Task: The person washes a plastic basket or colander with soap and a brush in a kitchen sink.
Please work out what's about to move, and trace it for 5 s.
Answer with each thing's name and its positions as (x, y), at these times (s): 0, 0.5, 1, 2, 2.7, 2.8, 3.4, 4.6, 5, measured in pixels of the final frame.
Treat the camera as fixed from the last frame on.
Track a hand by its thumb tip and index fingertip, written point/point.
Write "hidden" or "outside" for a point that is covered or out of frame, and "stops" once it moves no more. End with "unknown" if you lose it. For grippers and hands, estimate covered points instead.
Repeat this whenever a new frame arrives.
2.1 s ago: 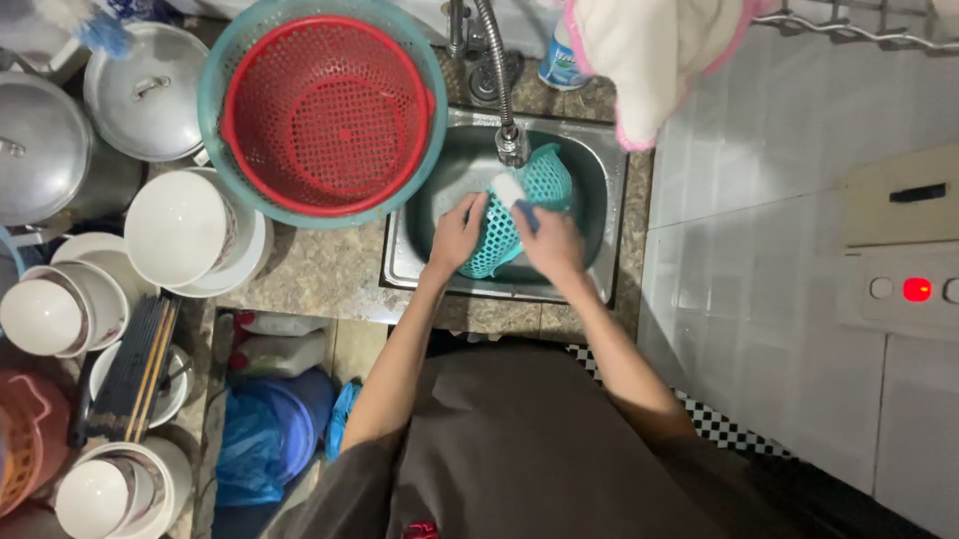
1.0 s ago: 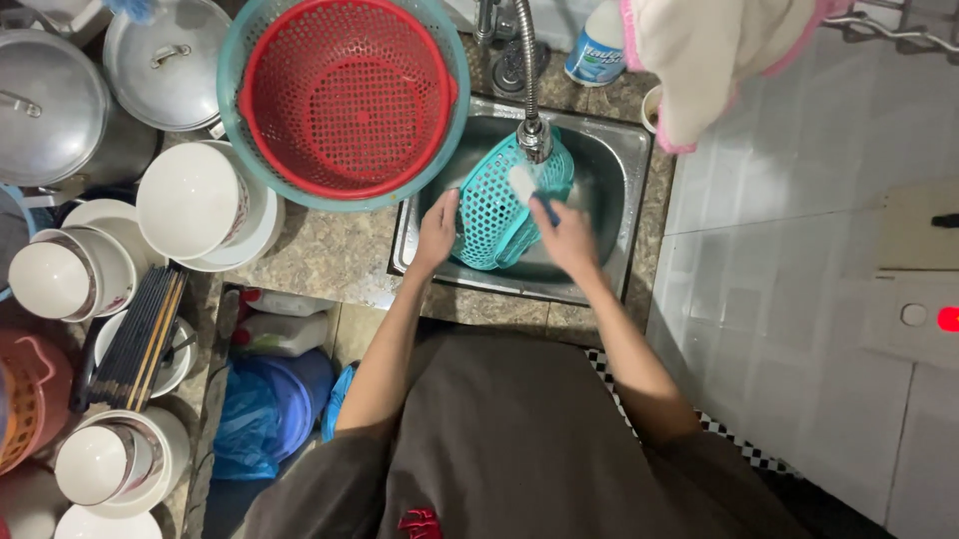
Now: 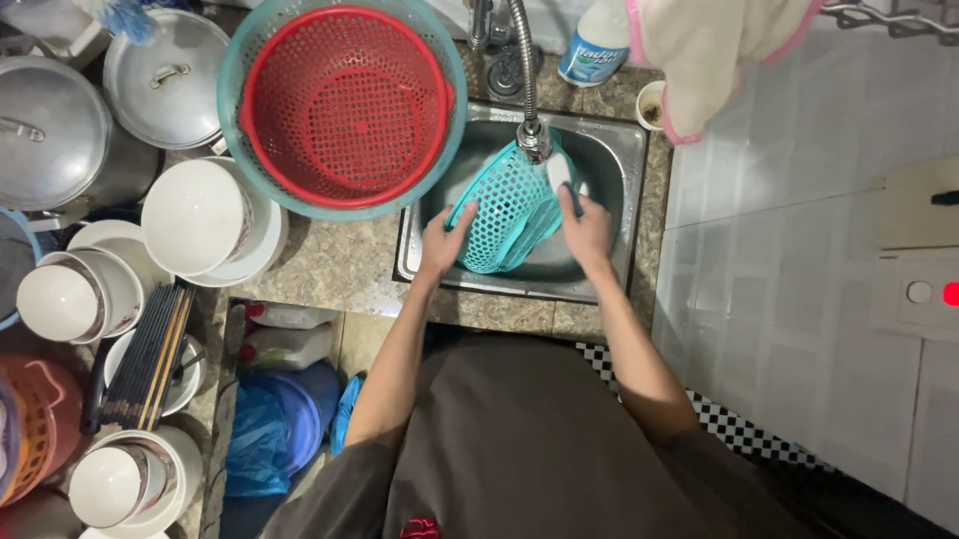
white scrub brush with blue handle: (563, 181) (559, 184) (556, 176) (546, 190) (537, 189) (558, 185) (560, 175) (565, 186) (536, 215)
left hand: (472, 208)/(471, 215) (494, 222)/(484, 222) (491, 219)/(483, 223) (478, 218)/(462, 199) (489, 180)/(471, 191) (487, 184)/(471, 194) (503, 178)/(486, 181) (466, 200)/(466, 208) (492, 206)/(478, 197)
right hand: (560, 189)/(563, 201) (555, 193)/(559, 206) (549, 183)/(559, 203) (543, 202)/(551, 212) (540, 199)/(546, 216) (555, 185)/(561, 207) (554, 179)/(562, 194) (563, 194)/(565, 211) (535, 225)/(536, 230)

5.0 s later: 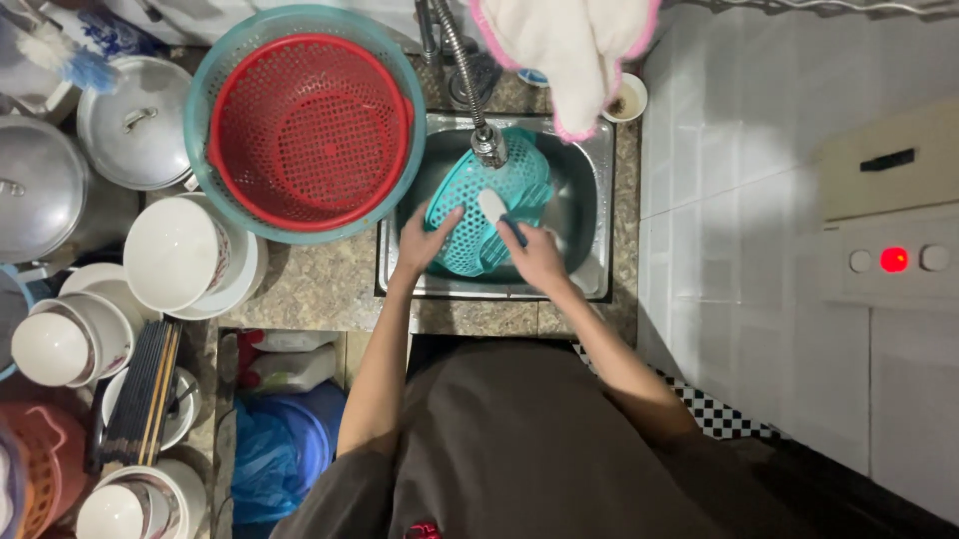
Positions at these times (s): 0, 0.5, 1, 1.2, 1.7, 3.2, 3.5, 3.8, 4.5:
turquoise plastic colander: (489, 202) (489, 214) (502, 215) (503, 219) (499, 201) (484, 211) (486, 216) (482, 213) (490, 212)
white scrub brush with blue handle: (501, 217) (511, 200) (495, 217) (523, 196) (492, 214) (484, 221) (536, 178) (515, 195) (495, 201)
left hand: (457, 212)/(446, 206) (451, 216)/(436, 212) (461, 244)/(461, 245) (464, 247)/(466, 243) (466, 241)/(461, 228) (432, 210)/(431, 226) (439, 218)/(438, 226) (438, 227)/(442, 238) (469, 216)/(462, 187)
right hand: (499, 226)/(504, 231) (508, 214)/(515, 231) (495, 228)/(509, 250) (523, 204)/(534, 220) (490, 224)/(498, 227) (485, 230)/(490, 242) (531, 184)/(541, 205) (512, 200)/(524, 214) (492, 211)/(501, 218)

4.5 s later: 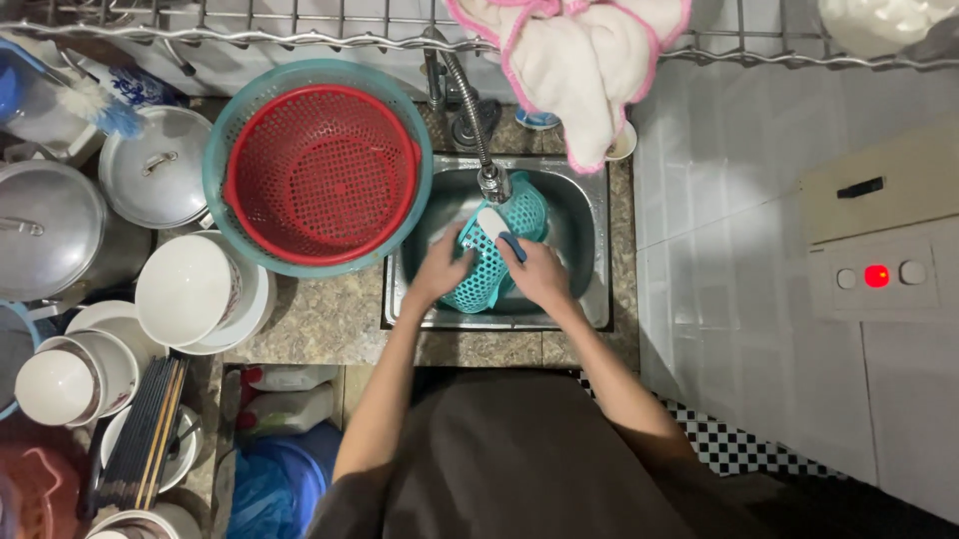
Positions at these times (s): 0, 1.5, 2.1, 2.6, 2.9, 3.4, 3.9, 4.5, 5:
turquoise plastic colander: (494, 244) (486, 250) (488, 245) (498, 244) (508, 259) (513, 248) (509, 246) (500, 244) (482, 242)
white scrub brush with blue handle: (501, 234) (533, 210) (511, 237) (525, 236) (544, 224) (510, 223) (517, 223) (528, 239) (508, 228)
left hand: (475, 248)/(468, 220) (445, 255)/(452, 261) (443, 251)/(451, 263) (462, 259)/(461, 263) (482, 265)/(475, 269) (495, 236)/(480, 244) (494, 229)/(482, 236) (468, 247)/(466, 253) (440, 247)/(449, 265)
right hand: (498, 243)/(506, 249) (524, 216)/(535, 234) (511, 247)/(519, 257) (525, 243)/(532, 253) (540, 231)/(544, 243) (519, 226)/(522, 233) (520, 229)/(525, 250) (530, 247)/(536, 231) (503, 243)/(505, 226)

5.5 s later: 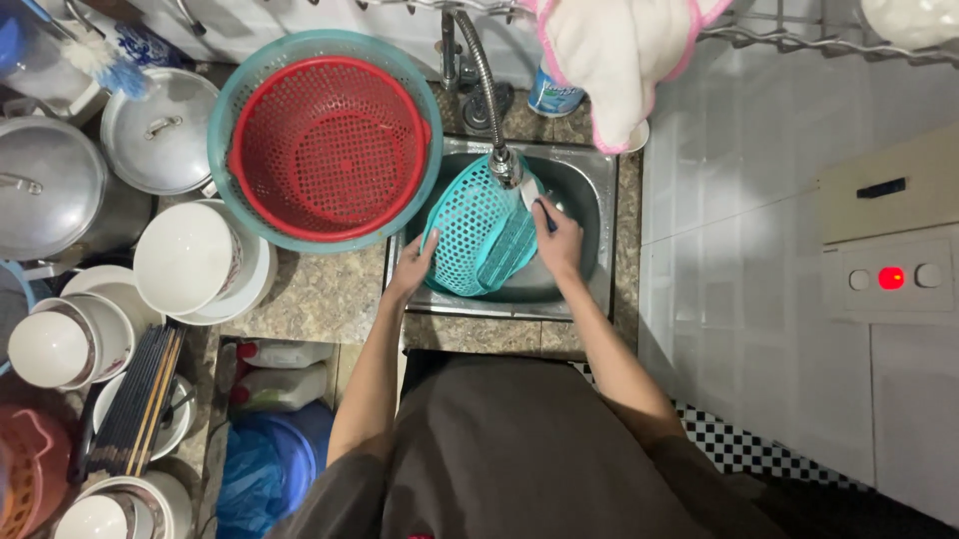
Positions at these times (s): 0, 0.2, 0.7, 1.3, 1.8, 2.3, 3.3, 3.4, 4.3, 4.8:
turquoise plastic colander: (482, 228) (489, 229) (509, 228) (490, 234) (500, 233) stops
white scrub brush with blue handle: (536, 204) (541, 207) (552, 209) (499, 227) (513, 213) (527, 214) (517, 226) (518, 228) (521, 213) (516, 217)
left hand: (436, 234)/(444, 230) (471, 237)/(459, 207) (495, 198)/(479, 201) (456, 224)/(455, 226) (474, 231)/(469, 233) (481, 234)/(476, 240) (465, 244)/(466, 245) (457, 246)/(457, 257) (475, 226)/(477, 240) (467, 242)/(473, 248)
right hand: (533, 204)/(538, 193) (538, 214)/(545, 201) (554, 217)/(559, 203) (505, 229)/(510, 213) (511, 226)/(513, 212) (521, 229)/(525, 209) (525, 228)/(530, 212) (517, 240)/(520, 221) (524, 217)/(531, 201) (517, 219)/(523, 204)

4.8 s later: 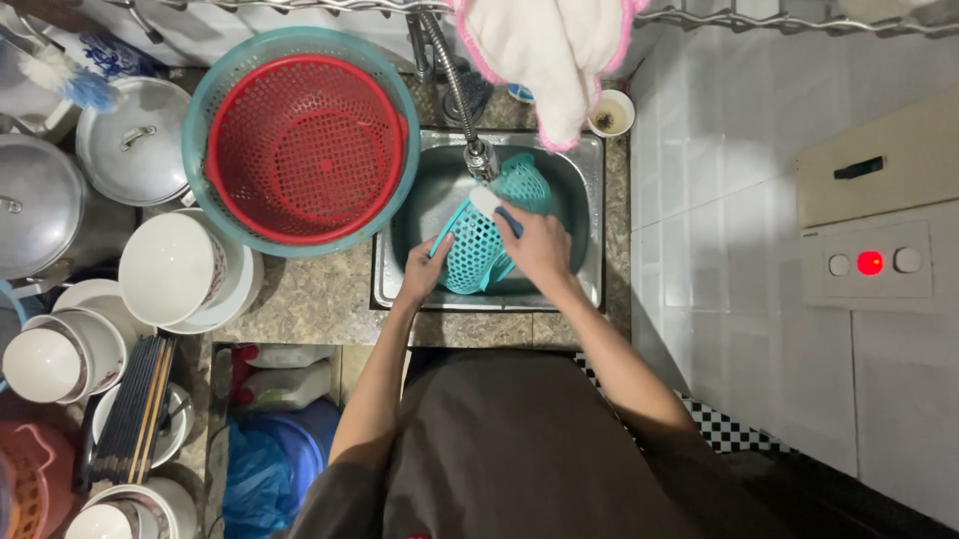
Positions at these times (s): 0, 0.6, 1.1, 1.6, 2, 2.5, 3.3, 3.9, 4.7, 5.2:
turquoise plastic colander: (490, 225) (484, 229) (489, 229) (483, 224) (478, 223) (480, 221) (488, 222) (487, 220) (480, 217) (473, 216)
white scrub brush with blue handle: (494, 211) (522, 203) (549, 204) (521, 211) (516, 204) (500, 211) (474, 226) (481, 225) (497, 206) (482, 202)
left hand: (451, 238)/(458, 244) (445, 247)/(456, 246) (450, 248)/(461, 252) (445, 244)/(458, 244) (437, 238)/(451, 248) (440, 232)/(451, 240) (451, 232)/(461, 241) (446, 234)/(456, 246) (438, 235)/(451, 241) (426, 234)/(439, 236)
right hand: (494, 213)/(501, 198) (518, 213)/(522, 200) (546, 211)/(552, 195) (516, 220)/(522, 201) (512, 213)/(518, 194) (499, 218)/(504, 200) (480, 234)/(482, 210) (489, 233)/(491, 210) (495, 211)/(500, 194) (485, 208)/(492, 192)

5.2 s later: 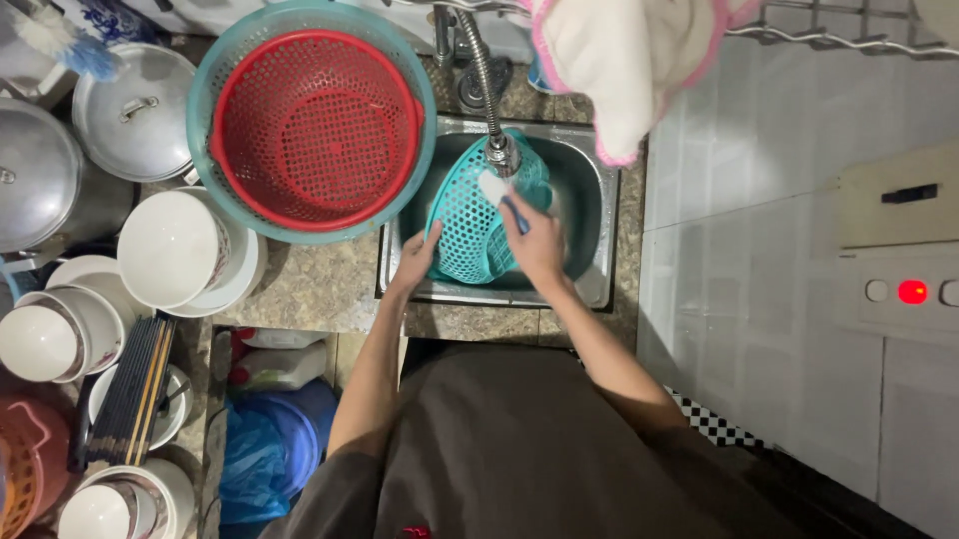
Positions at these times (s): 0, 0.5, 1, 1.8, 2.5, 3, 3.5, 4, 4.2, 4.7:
turquoise plastic colander: (485, 210) (506, 213) (498, 218) (490, 216) (493, 217) (492, 214) (495, 212) stops
white scrub brush with blue handle: (502, 199) (522, 228) (527, 210) (524, 198) (539, 185) (542, 187) (561, 203) (566, 213) (562, 203) (561, 165)
left hand: (437, 226)/(450, 228) (485, 176)/(464, 176) (459, 201)/(455, 215) (442, 231)/(450, 230) (446, 239)/(456, 232) (455, 245)/(464, 241) (448, 245)/(458, 241) (440, 236)/(464, 231) (436, 240)/(465, 236) (446, 244)/(474, 241)
right hand: (505, 206)/(512, 189) (522, 235)/(528, 212) (528, 218)/(535, 202) (520, 201)/(528, 185) (531, 192)/(537, 177) (537, 194)/(544, 180) (560, 210)/(560, 207) (557, 226)/(571, 218) (558, 220)/(571, 195) (559, 186)/(566, 160)

